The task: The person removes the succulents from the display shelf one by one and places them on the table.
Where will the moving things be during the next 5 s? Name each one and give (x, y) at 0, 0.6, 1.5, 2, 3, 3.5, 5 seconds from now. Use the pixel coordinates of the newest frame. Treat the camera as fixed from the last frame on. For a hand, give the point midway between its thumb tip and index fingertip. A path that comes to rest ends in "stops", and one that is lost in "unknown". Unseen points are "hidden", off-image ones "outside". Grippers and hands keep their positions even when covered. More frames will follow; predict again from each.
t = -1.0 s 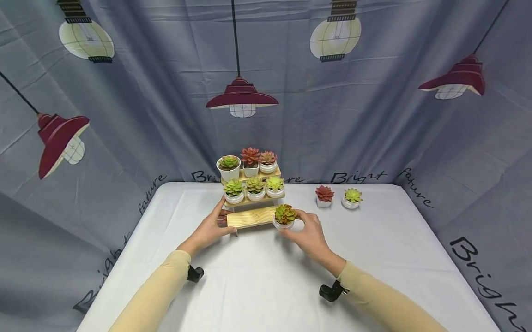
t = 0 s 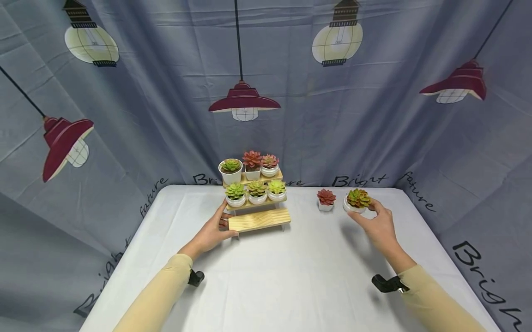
red-tipped green succulent in white pot: (357, 201) (385, 192) (389, 196) (387, 201) (384, 202) stops
right hand: (364, 205) (393, 195) (398, 201) (396, 207) (394, 208) (392, 209) (406, 210)

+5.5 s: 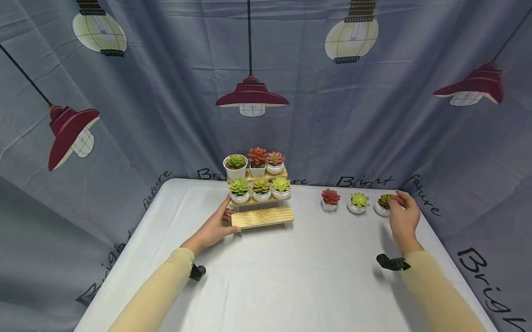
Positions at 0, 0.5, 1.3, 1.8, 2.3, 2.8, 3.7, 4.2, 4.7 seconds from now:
right hand: (403, 195) (362, 188) (319, 188) (307, 190) (299, 191) (295, 191) (288, 189) stops

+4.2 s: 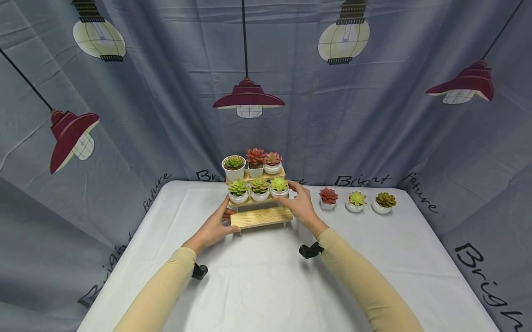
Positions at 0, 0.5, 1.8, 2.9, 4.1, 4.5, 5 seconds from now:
lime green succulent in white pot: (279, 187) (279, 187) (280, 188) (306, 195) (327, 220) (329, 222) (331, 225)
right hand: (285, 189) (285, 189) (286, 189) (312, 198) (334, 222) (336, 226) (338, 228)

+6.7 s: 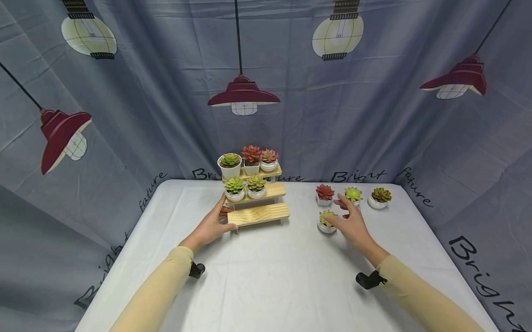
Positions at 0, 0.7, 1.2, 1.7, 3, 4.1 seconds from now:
right hand: (337, 204) (315, 196) (298, 194) (283, 193) (264, 190) (262, 189)

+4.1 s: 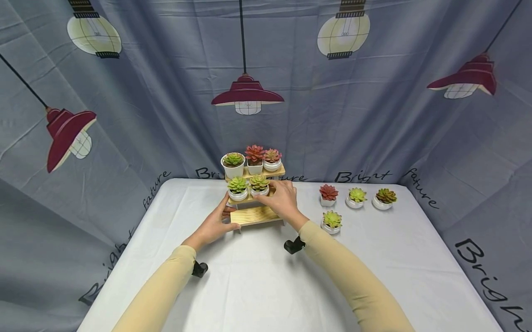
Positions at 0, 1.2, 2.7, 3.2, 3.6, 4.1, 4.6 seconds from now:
olive green succulent in white pot: (259, 186) (272, 183) (325, 190) (351, 195) (361, 202) (363, 217) (364, 221)
right hand: (265, 189) (277, 186) (333, 192) (359, 196) (370, 206) (372, 219) (372, 224)

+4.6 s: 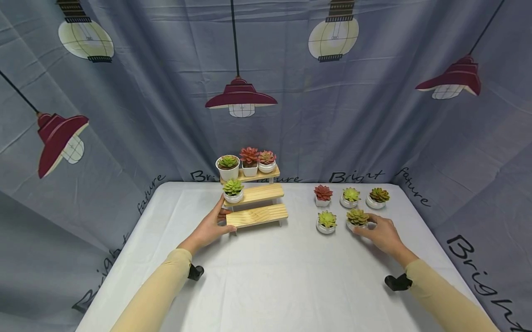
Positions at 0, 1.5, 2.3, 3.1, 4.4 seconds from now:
right hand: (366, 223) (368, 223) (354, 198) (293, 192) (245, 193)

